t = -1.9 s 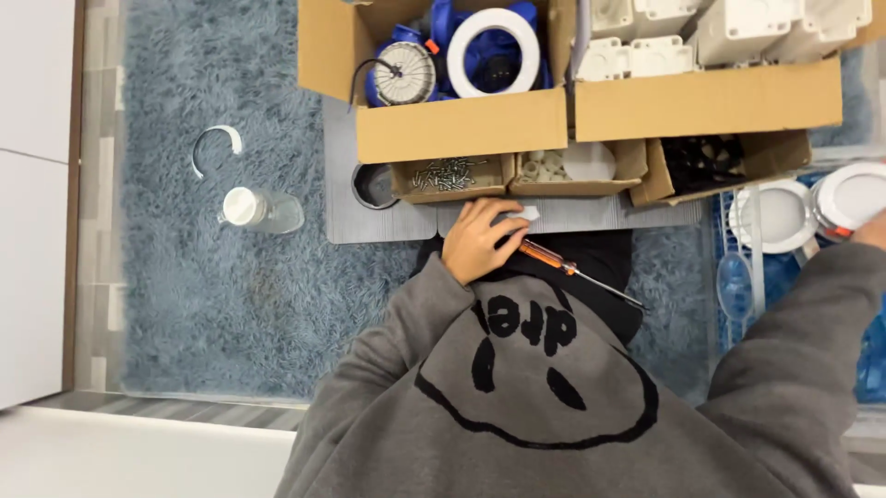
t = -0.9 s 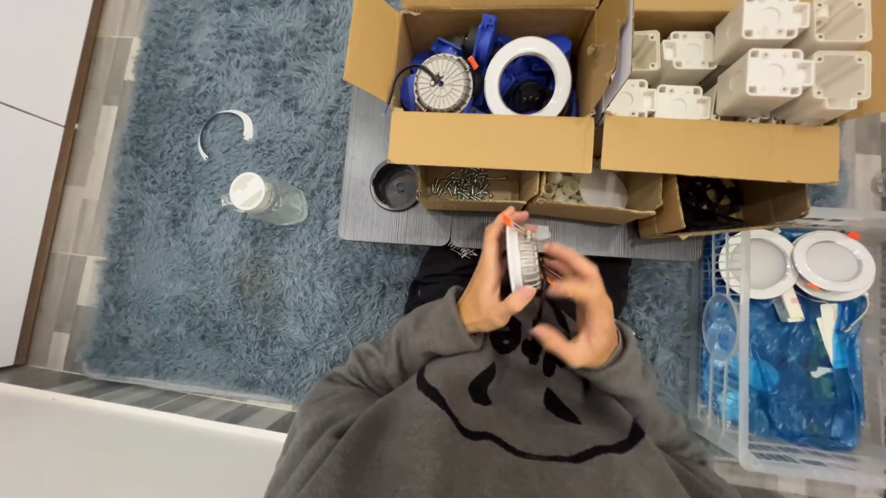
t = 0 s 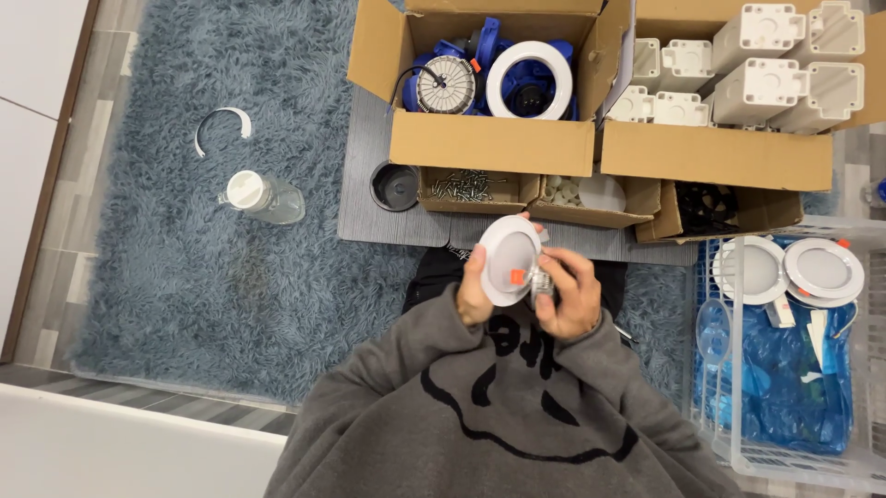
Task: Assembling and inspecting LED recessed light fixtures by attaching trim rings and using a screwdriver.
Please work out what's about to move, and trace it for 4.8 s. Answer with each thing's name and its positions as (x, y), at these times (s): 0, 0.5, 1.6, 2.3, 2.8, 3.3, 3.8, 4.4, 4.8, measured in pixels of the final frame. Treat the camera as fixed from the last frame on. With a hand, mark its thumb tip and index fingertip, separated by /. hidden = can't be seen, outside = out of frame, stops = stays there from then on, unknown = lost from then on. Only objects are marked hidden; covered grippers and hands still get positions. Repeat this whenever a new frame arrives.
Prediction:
gray LED housing with orange clips: (541, 278) (565, 268) (534, 242) (520, 242) stops
white trim ring: (508, 260) (477, 250) (493, 240) (470, 219) (525, 268) (522, 265) (520, 283) (452, 164) (439, 76)
frosted diffuser disc: (512, 259) (477, 250) (500, 255) (582, 206) (602, 197) stops
left hand: (480, 255)/(526, 217) (453, 245)/(467, 212) (488, 257)/(487, 250) (467, 244)/(471, 222) (489, 266)/(518, 278) (487, 260)/(499, 268) (491, 266)/(500, 274) (436, 178)/(424, 155) (415, 103)/(425, 108)
right hand: (541, 293)/(542, 257) (563, 292)/(585, 256) (543, 277)/(559, 244) (584, 206)/(580, 204) (539, 263)/(545, 255) (548, 265)/(558, 259) (547, 292)/(549, 276) (551, 283)/(552, 272) (538, 289)/(545, 275)

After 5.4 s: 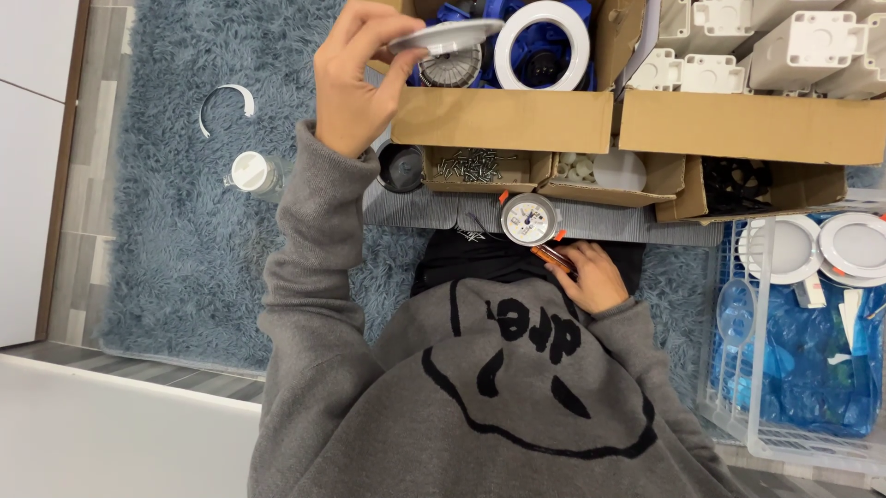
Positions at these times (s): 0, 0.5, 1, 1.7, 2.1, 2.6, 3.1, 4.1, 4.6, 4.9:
orange-handled screwdriver: (558, 260) (558, 260) (558, 260) (626, 265) (666, 247) (638, 198) (592, 155) (551, 90) (562, 137) (540, 100)
white trim ring: (446, 35) (440, 14) (549, 57) stops
left hand: (421, 42)/(422, 30) (411, 27)/(422, 9) (522, 99)/(536, 62) (530, 247)/(525, 202) (550, 256)/(524, 203) (546, 249)/(513, 200) (545, 251)/(518, 206) (548, 246)/(523, 200) stops
right hand: (549, 266)/(558, 253) (549, 266)/(557, 253) (549, 267)/(556, 252) (616, 285)/(629, 244) (729, 277)/(827, 252) (713, 234)/(830, 221) (697, 232)/(783, 228) (620, 227)/(668, 204) (602, 219)/(658, 205) (615, 227)/(677, 190)

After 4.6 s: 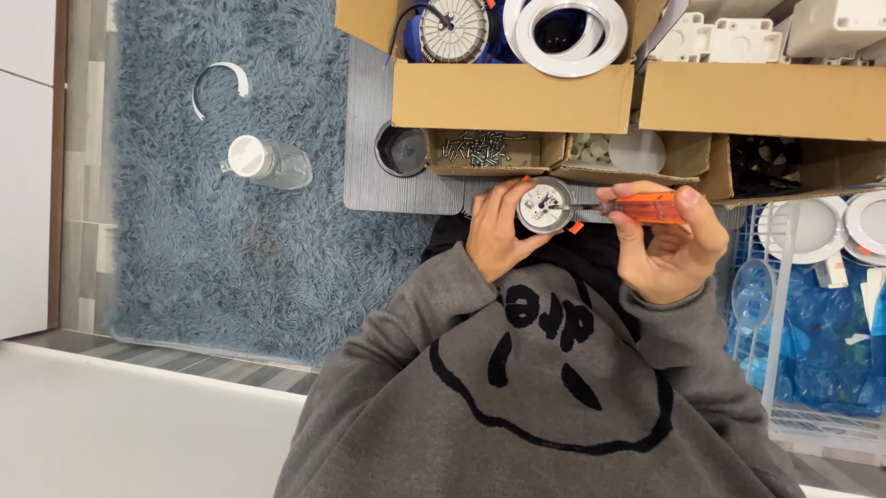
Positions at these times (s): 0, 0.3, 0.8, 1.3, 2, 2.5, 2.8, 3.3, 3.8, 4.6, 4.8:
orange-handled screwdriver: (626, 208) (628, 207) (624, 206) (646, 205) (650, 201) (638, 194) (592, 193) (676, 202) (613, 278) (636, 295) (628, 285)
gray LED housing with orange clips: (544, 206) (545, 205) (544, 204) (545, 205) (548, 211) (547, 206) (546, 204) (544, 203) (546, 250) (567, 246) (568, 257)
left hand: (558, 231)/(531, 185) (558, 229)/(532, 185) (558, 229)/(533, 186) (556, 231)/(536, 190) (562, 234)/(536, 190) (558, 229)/(537, 186) (554, 230)/(536, 184) (553, 230)/(535, 184) (561, 284)/(550, 222) (551, 254)/(556, 227) (558, 261)/(562, 237)
right hand: (620, 210)/(685, 199) (635, 220)/(708, 183) (621, 212)/(694, 190) (644, 213)/(741, 200) (651, 204)/(749, 196) (631, 203)/(721, 187) (582, 209)/(628, 177) (676, 210)/(813, 196) (570, 290)/(576, 253) (576, 260)/(595, 261) (570, 275)/(598, 241)

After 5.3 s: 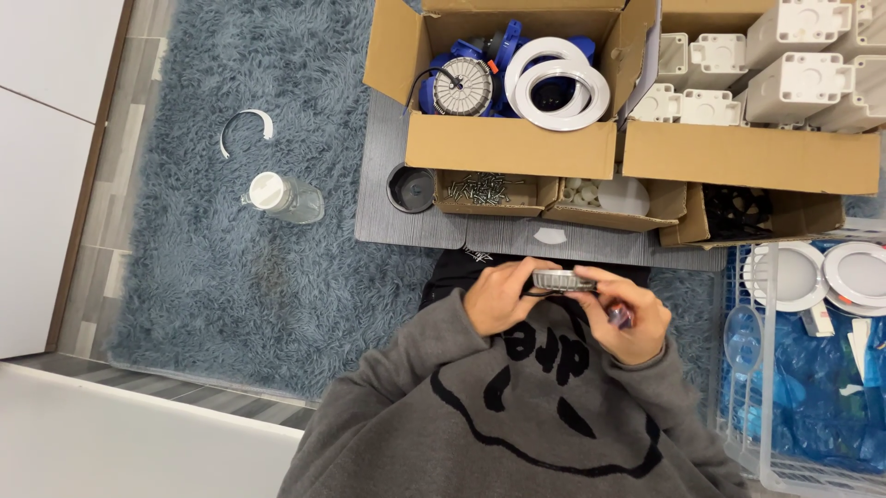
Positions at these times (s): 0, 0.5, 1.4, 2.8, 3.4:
orange-handled screwdriver: (619, 315) (612, 302) (589, 289) (588, 299) (592, 303)
gray LED housing with orange clips: (561, 281) (557, 274) (552, 275) (462, 44) (466, 33)
left hand: (550, 287)/(551, 269) (551, 289)/(546, 263) (527, 273)/(546, 264) (457, 67)/(435, 11) (503, 126)/(497, 105)
right hand: (571, 288)/(599, 287) (572, 280)/(597, 282) (555, 287)/(582, 274) (549, 302)/(562, 294) (550, 291)/(552, 272)

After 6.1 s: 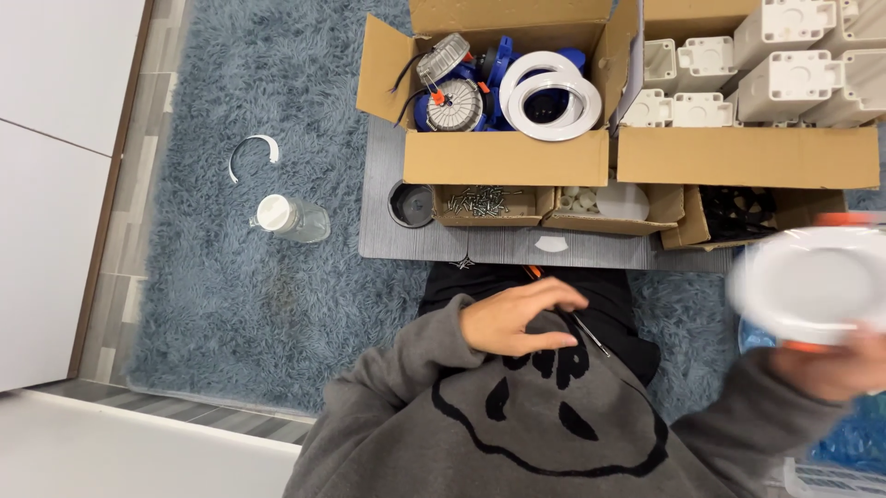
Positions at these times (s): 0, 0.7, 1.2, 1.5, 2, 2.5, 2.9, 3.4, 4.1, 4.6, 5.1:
gray LED housing with orange clips: hidden (555, 302) (549, 293) (561, 301) (558, 271) (538, 255) stops
white trim ring: hidden (536, 303) (527, 288) (504, 273) (471, 277) (487, 276) (503, 271) (514, 277) (532, 279) stops
frosted diffuser disc: hidden hidden hidden (507, 274) (471, 277) (483, 278) (508, 278) (601, 251) (628, 204) stops
left hand: (571, 340)/(585, 301) (556, 356)/(534, 251) (516, 304)/(539, 241) (472, 272)/(520, 226) (451, 273)/(465, 245) (466, 272)/(474, 254) (495, 277)/(496, 256) (505, 279)/(512, 259) (514, 285)/(520, 267) (518, 288)/(514, 270) (507, 288)/(505, 272)

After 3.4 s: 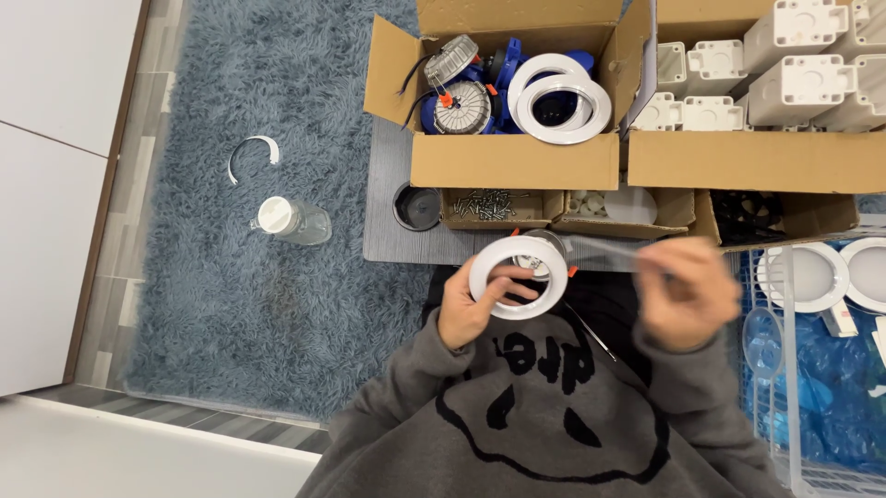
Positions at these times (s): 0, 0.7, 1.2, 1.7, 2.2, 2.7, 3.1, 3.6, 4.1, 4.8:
orange-handled screwdriver: (592, 333) (592, 333) (592, 333) (592, 333) (592, 333) (592, 333) (592, 333) hidden hidden (554, 291)
white trim ring: (518, 277) (537, 279) (543, 273) (539, 274) (543, 280) (541, 285) (540, 288) (535, 268) (542, 80) (563, 77)
frosted diffuser disc: (604, 250) (630, 202) stops
left hand: (508, 278)/(514, 259) (517, 285)/(523, 267) (521, 287)/(517, 269) (511, 288)/(508, 272) (514, 294)/(515, 277) (510, 287)/(512, 274) (507, 285)/(511, 273) (495, 258)/(509, 260) (527, 93)/(536, 85) (527, 273)/(530, 244)
right hand: (634, 250)/(638, 253) (567, 283)/(566, 266) (576, 275)/(581, 253) (572, 285)/(577, 267) (574, 287)/(579, 269) (575, 286)/(582, 275) (577, 281)/(577, 277) (577, 318)/(572, 306) (550, 295)/(552, 282) (543, 299)/(549, 281)

